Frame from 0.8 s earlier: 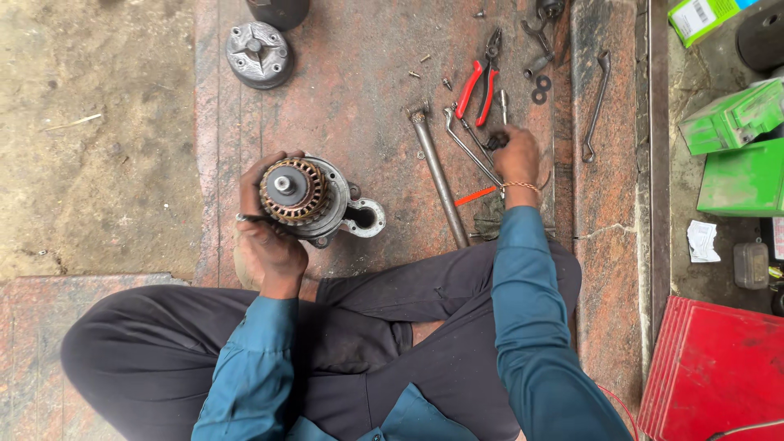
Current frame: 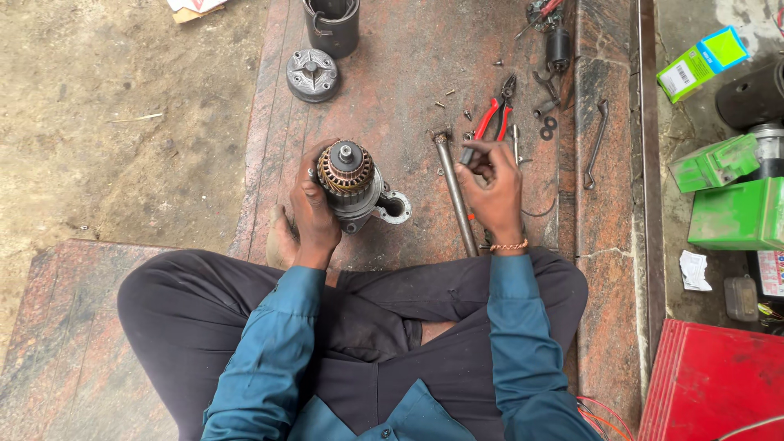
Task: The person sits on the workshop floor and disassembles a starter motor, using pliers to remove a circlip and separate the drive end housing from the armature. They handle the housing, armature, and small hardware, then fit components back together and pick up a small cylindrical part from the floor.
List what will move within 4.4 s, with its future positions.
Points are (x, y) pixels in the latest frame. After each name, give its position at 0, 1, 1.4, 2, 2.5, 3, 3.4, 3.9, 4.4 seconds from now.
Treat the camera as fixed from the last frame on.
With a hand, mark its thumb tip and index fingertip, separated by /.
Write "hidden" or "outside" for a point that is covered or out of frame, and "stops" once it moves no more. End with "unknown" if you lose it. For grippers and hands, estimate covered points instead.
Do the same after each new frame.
starter motor armature with drive end housing: (350, 184) (350, 180) (351, 180) (350, 181) (351, 177) (351, 172) (347, 164) stops
small black rubber piece: (470, 157) (426, 186) (425, 186) (404, 194) (388, 202) (382, 201) (385, 195) (389, 197) hidden
left hand: (307, 186)/(334, 146) (307, 188)/(333, 148) (307, 189)/(333, 149) (375, 201)/(338, 139) (377, 196)/(341, 137) (381, 193)/(341, 133) (381, 181)/(331, 121) stops
right hand: (460, 168)/(466, 146) (424, 204)/(419, 175) (422, 204)/(420, 173) (410, 203)/(401, 178) (385, 217)/(392, 193) (380, 217)/(387, 191) (387, 206)/(394, 182) (374, 211)/(388, 189) (371, 208)/(385, 193)

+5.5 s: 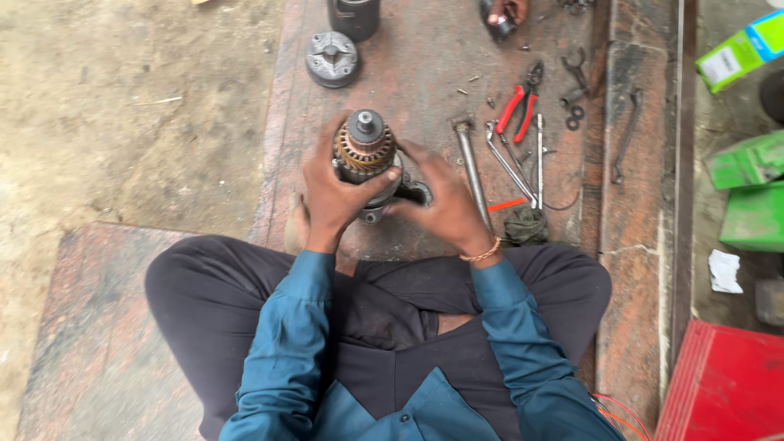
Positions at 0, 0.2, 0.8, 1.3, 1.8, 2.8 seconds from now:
starter motor armature with drive end housing: (369, 159) (368, 158) (364, 161) (364, 164) (362, 162) (350, 127)
small cylindrical metal plunger: (573, 96) (573, 96) (573, 96) (573, 96) (569, 103) (476, 157)
left hand: (398, 173)/(349, 114) (398, 173)/(351, 114) (402, 187)/(342, 116) (394, 173)/(352, 130) (394, 175)/(355, 133) (369, 121)/(338, 97)
right hand: (389, 206)/(408, 143) (366, 216)/(395, 136) (367, 210)/(395, 138) (495, 116)/(489, 107) (575, 121)/(575, 83) (475, 160)/(458, 134)

